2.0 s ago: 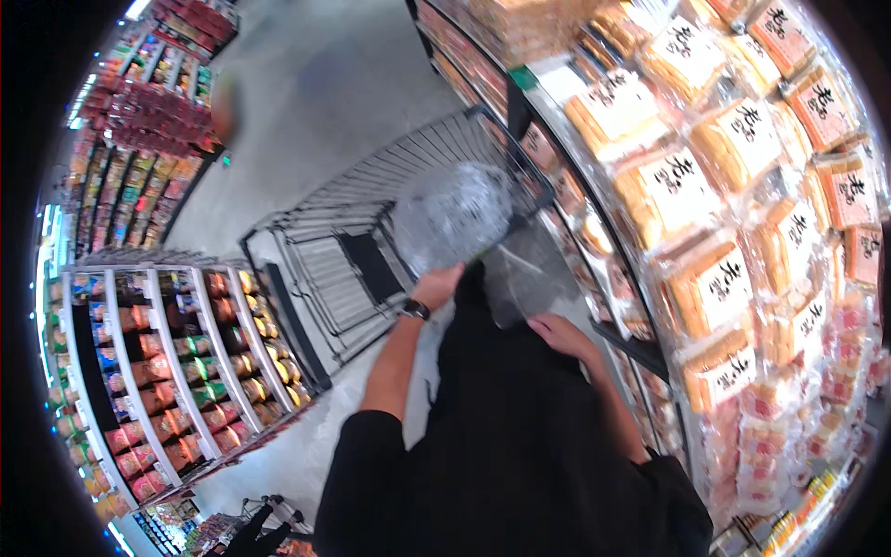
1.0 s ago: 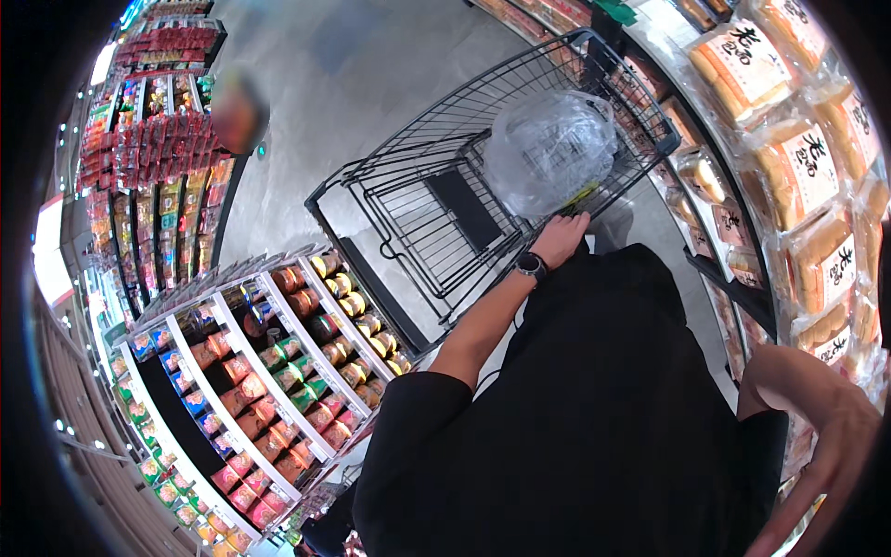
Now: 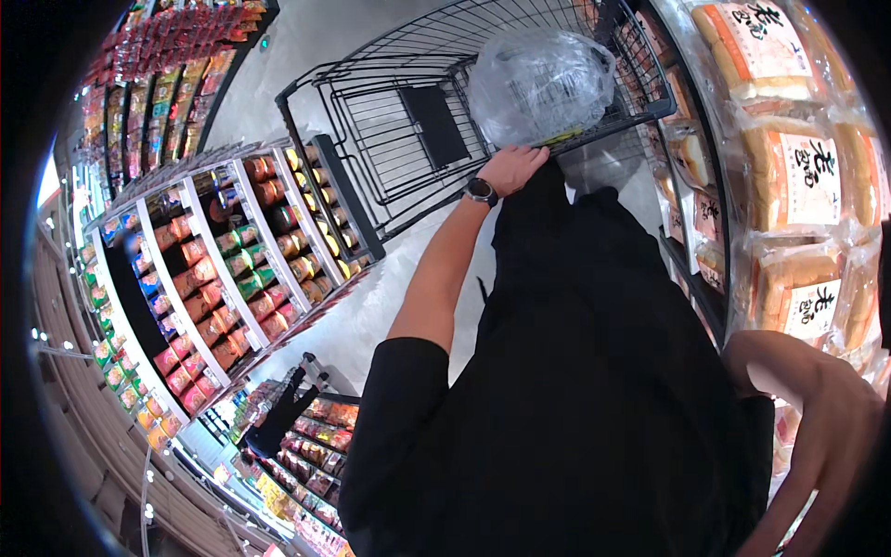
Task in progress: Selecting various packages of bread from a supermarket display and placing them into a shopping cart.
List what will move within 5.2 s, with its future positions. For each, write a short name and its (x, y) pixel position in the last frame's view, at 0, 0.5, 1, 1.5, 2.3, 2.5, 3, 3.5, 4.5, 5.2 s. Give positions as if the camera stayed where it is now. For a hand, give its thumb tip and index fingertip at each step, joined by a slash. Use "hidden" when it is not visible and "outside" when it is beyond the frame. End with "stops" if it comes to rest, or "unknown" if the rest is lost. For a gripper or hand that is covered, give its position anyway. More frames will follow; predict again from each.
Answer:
translucent plastic bag: (540, 88) (540, 88) (542, 85) (527, 77) (512, 84) (542, 104) (520, 106) (534, 97) stops
left hand: (531, 167)/(545, 150) (549, 168)/(553, 157) (533, 83)/(531, 73) (444, 122)/(446, 123) (459, 129)/(460, 126) (472, 116)/(472, 110) (477, 147)/(478, 144) (518, 192)/(509, 170) (506, 196)/(498, 175) (591, 183)/(606, 166)

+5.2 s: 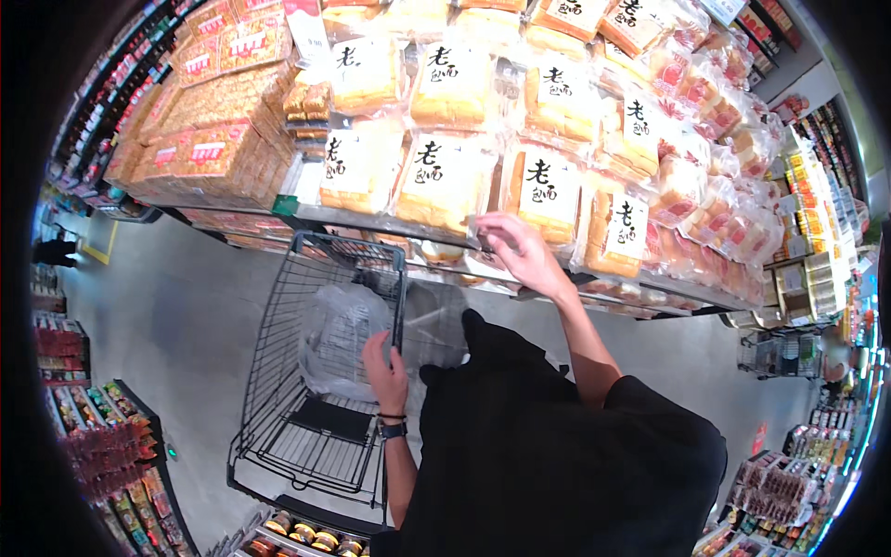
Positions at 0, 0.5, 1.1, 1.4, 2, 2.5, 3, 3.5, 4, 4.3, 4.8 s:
bread pack with white and orange label: (452, 86) (452, 86) (427, 98) (433, 99) (433, 99) (432, 98) (429, 106) (448, 91) (463, 62) (314, 254) (316, 357)
left hand: (395, 351)/(387, 335) (417, 264)/(414, 245) (485, 234)/(486, 213) (460, 240)/(462, 223) (459, 253)/(461, 241) (449, 260)/(453, 251) (461, 255)/(464, 245) (455, 262)/(457, 248) (370, 342)/(365, 331) (339, 375)/(333, 369) (340, 400)/(332, 397)
right hand: (493, 239)/(482, 225) (519, 88)/(520, 68) (485, 35)/(487, 32) (488, 34)/(487, 32) (477, 35)/(480, 33) (486, 34)/(480, 24) (456, 34)/(479, 42) (487, 22)/(482, 31) outside (278, 109)/(288, 117) (314, 346)/(312, 346)

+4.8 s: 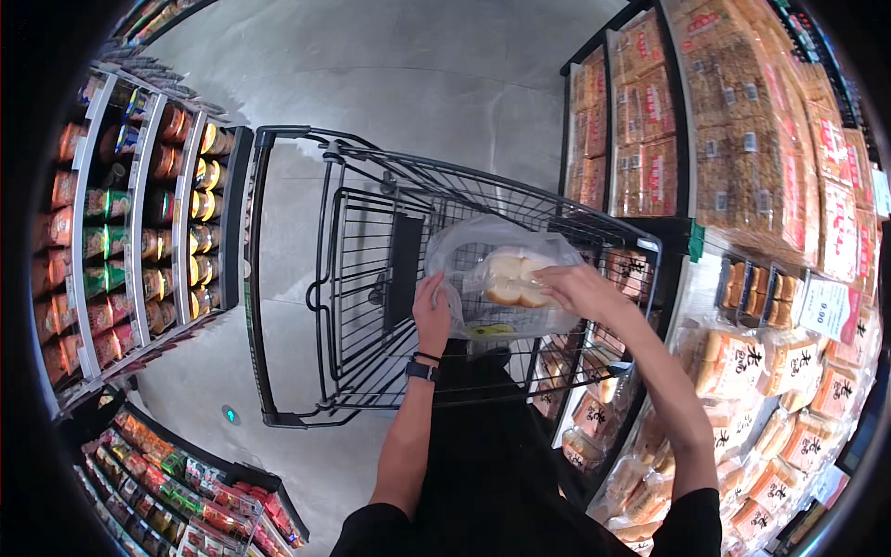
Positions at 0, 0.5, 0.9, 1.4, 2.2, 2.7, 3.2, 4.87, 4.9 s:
bread pack with white and orange label: (521, 278) (473, 309) stops
bread pack with white and orange label: (713, 432) (713, 432) (713, 432) (713, 432) (713, 432) (713, 432) (689, 431) (582, 321) (561, 309)
left hand: (443, 289)/(444, 273) (428, 292)/(433, 276) (440, 299)/(445, 277) (512, 353)/(531, 339) (556, 398)/(572, 398) (628, 428)/(636, 411) (661, 448)/(662, 416) (462, 272)/(439, 249) (456, 273)/(433, 250)
right hand: (550, 293)/(542, 280) (495, 323)/(491, 312) (490, 333)/(496, 308) (513, 348)/(527, 324) (673, 506)/(680, 495) (730, 486)/(736, 474) (730, 418)/(728, 416) (638, 343)/(641, 334) (613, 327)/(616, 319)

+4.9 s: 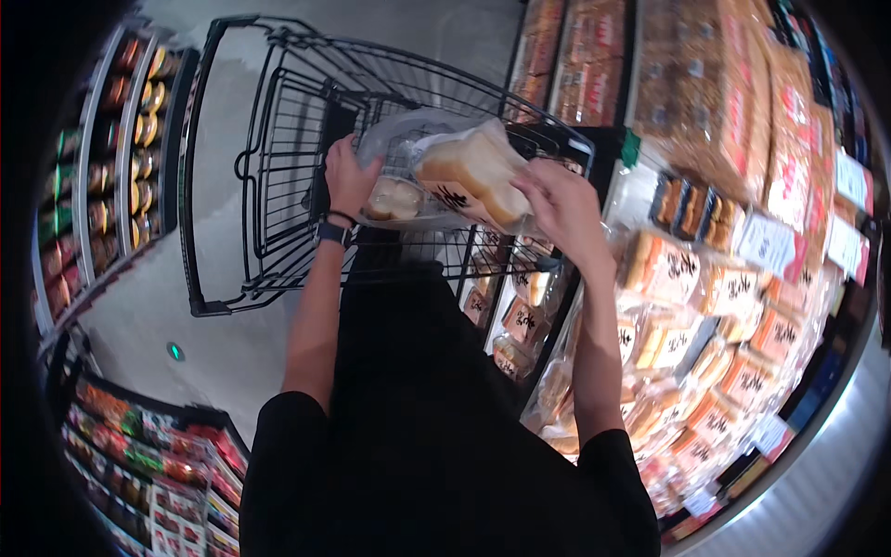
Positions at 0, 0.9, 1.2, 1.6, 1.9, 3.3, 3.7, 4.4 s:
translucent plastic bag: (411, 164) (429, 173) (425, 164) (457, 197) stops
bread pack with white and orange label: (475, 175) (397, 160) (406, 136) stops
bread pack with white and orange label: (660, 410) (660, 410) (660, 410) (660, 410) (660, 410) (660, 410) (657, 399) (689, 443)
left hand: (380, 157)/(358, 136) (364, 177)/(357, 163) (370, 187)/(356, 163) (437, 203)/(439, 184) (523, 274)/(528, 265) (607, 408)/(599, 413) (639, 406)/(633, 405) (662, 389)/(661, 403)
right hand: (524, 185)/(528, 180) (414, 186)/(409, 163) (469, 248)/(477, 228) (522, 327)/(522, 314) (610, 407)/(613, 395) (680, 431)/(689, 425) (681, 399)/(682, 394) (701, 488)/(702, 487)

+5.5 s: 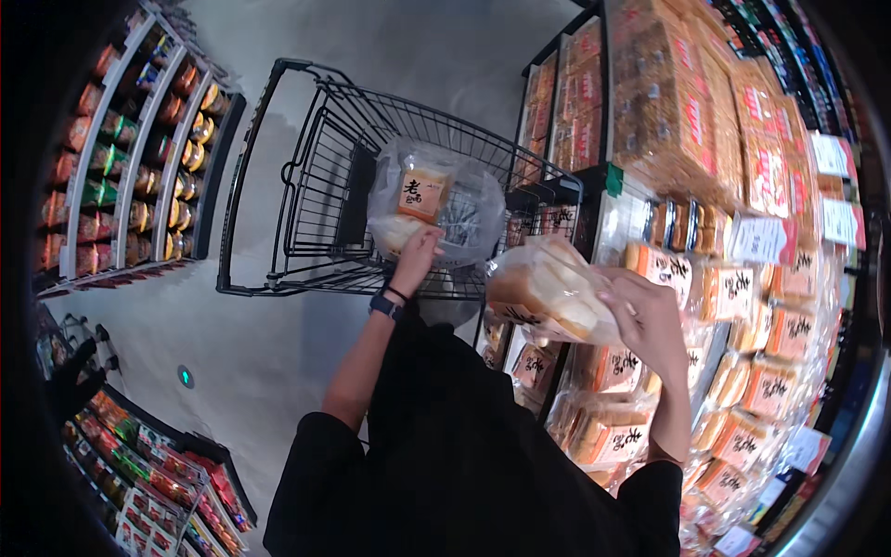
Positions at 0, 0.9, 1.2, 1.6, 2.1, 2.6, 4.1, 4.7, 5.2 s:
translucent plastic bag: (437, 203) (425, 207) (430, 202) (426, 202) (419, 210) (414, 211) (428, 218) stops
bread pack with white and orange label: (546, 292) (399, 208) (401, 202) (394, 210) stops
bread pack with white and orange label: (613, 432) (613, 432) (613, 432) (613, 432) (613, 432) (613, 432) (613, 432) (597, 412) (585, 395)
left hand: (433, 236)/(439, 234) (388, 244)/(383, 248) (380, 221)/(375, 224) (375, 221)/(374, 223) (359, 218)/(362, 222) (362, 261)/(367, 256) (529, 367)/(532, 362) (570, 414)/(568, 405) (571, 410)/(570, 410)
right hand: (604, 294)/(599, 281) (409, 213)/(407, 206) (411, 216)/(413, 203) (440, 238)/(455, 212) (462, 229)/(460, 219) (440, 250)/(440, 244) (637, 492)/(640, 483) (662, 448)/(665, 441) (641, 409)/(640, 401)

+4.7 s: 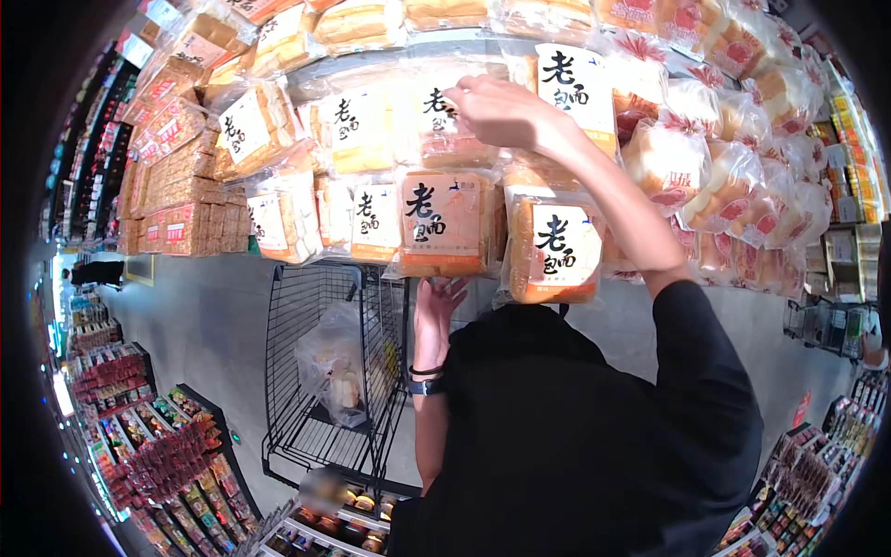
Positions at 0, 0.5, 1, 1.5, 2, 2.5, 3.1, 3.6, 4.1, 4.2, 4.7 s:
bread pack with white and orange label: (444, 223) (451, 216) (407, 218) (334, 307) (264, 382) (309, 372) (361, 342) (355, 344) (355, 344) (355, 344) hidden
left hand: (424, 285)/(436, 267) (428, 276)/(450, 255) (392, 285)/(406, 261) (322, 351)/(333, 309) (340, 351)/(341, 346) (345, 317)/(340, 311) (359, 318)/(351, 311) (358, 339)/(351, 334) (395, 318)/(394, 307) (401, 305)/(401, 295) (457, 268)/(465, 256)
right hand: (465, 111)/(459, 103) (452, 133)/(448, 131) (391, 137)/(397, 140) (298, 269)/(302, 251) (239, 356)/(240, 352) (293, 362)/(295, 358) (361, 337)/(359, 336) (322, 365)/(311, 362) (535, 194)/(521, 190) (606, 168)/(593, 160) (642, 172)/(644, 158)

